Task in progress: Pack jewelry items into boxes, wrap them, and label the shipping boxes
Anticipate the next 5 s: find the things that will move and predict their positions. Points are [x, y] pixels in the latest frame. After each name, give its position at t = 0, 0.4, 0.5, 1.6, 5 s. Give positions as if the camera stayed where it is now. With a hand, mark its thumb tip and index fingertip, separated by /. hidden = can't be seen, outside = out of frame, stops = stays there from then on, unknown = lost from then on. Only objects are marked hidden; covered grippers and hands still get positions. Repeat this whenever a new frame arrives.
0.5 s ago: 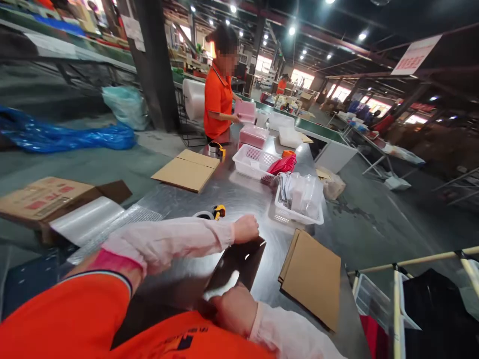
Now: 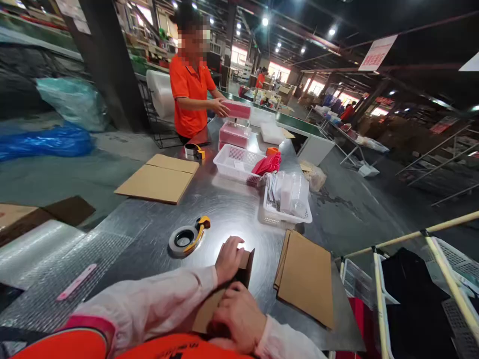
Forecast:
small brown cardboard box: [228, 286] [226, 277] [226, 277] [223, 267] [250, 246]
yellow tape dispenser with tape roll: [189, 237] [189, 237] [189, 237] [207, 243] [169, 254]
right hand: [204, 353]/[210, 330] [197, 334]/[190, 305] [198, 335]/[194, 296] [190, 320]/[188, 288] [274, 257]/[268, 238]

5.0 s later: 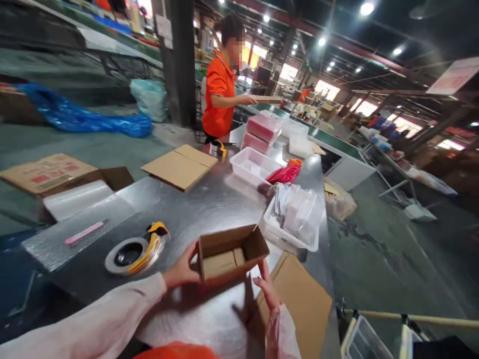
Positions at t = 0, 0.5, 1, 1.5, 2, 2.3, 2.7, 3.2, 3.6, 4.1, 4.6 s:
small brown cardboard box: [231, 255] [238, 259] [238, 259] [226, 267] [220, 273] [217, 262] [221, 252] [220, 250] [217, 252] [202, 266] [209, 258]
white Dior paper gift bag: hidden [283, 200] [289, 201] [248, 213] [237, 254] [233, 256] [233, 242] [233, 241] [236, 247] [212, 247] [215, 255]
left hand: [206, 271]/[209, 238] [199, 232]/[206, 222] [222, 219]/[225, 220] [239, 214]/[243, 213] unknown
right hand: [254, 279]/[256, 254] [279, 210]/[279, 212] [295, 211]/[293, 212] [259, 254]/[264, 246] [252, 269]/[250, 261] [248, 270]/[246, 262] [247, 264]/[243, 258] [245, 255]/[245, 249] [246, 256]/[245, 249] [232, 266]/[233, 250] [227, 268]/[239, 248]

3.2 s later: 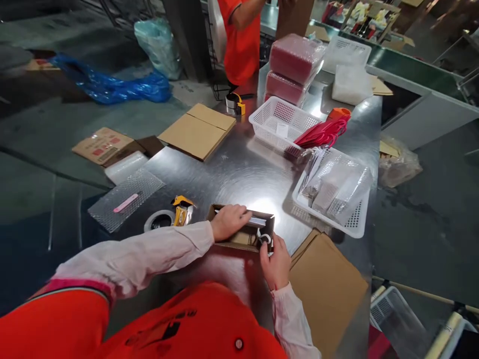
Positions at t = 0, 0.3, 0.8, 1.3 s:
small brown cardboard box: [241, 229] [238, 232] [224, 245] [230, 237]
white Dior paper gift bag: [253, 223] [256, 231] [227, 235] [233, 240]
left hand: [244, 218]/[248, 216] [247, 228]/[249, 226] [206, 227]/[204, 232] [216, 238]/[226, 231]
right hand: [267, 242]/[267, 233] [268, 242]/[267, 232] [252, 252]/[254, 233] [246, 254]/[260, 232]

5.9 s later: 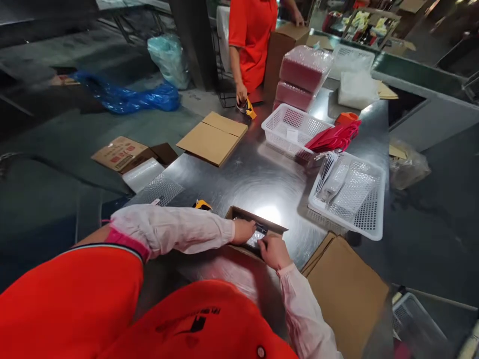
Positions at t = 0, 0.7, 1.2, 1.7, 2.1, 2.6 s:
small brown cardboard box: [254, 234] [261, 233] [261, 235] [250, 233] [243, 244] [243, 242]
yellow tape dispenser with tape roll: [201, 206] [201, 206] [201, 206] [201, 206] [201, 206] [187, 224]
bubble-wrapped jewelry item: [255, 237] [254, 235] [257, 236] [254, 226] hidden hidden

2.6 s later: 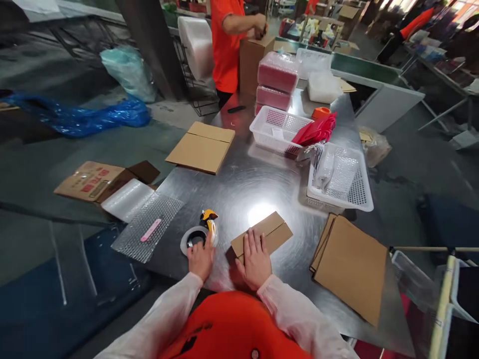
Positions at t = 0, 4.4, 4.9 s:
small brown cardboard box: [262, 237] [253, 166] [253, 166]
yellow tape dispenser with tape roll: [200, 234] [210, 212] [210, 212]

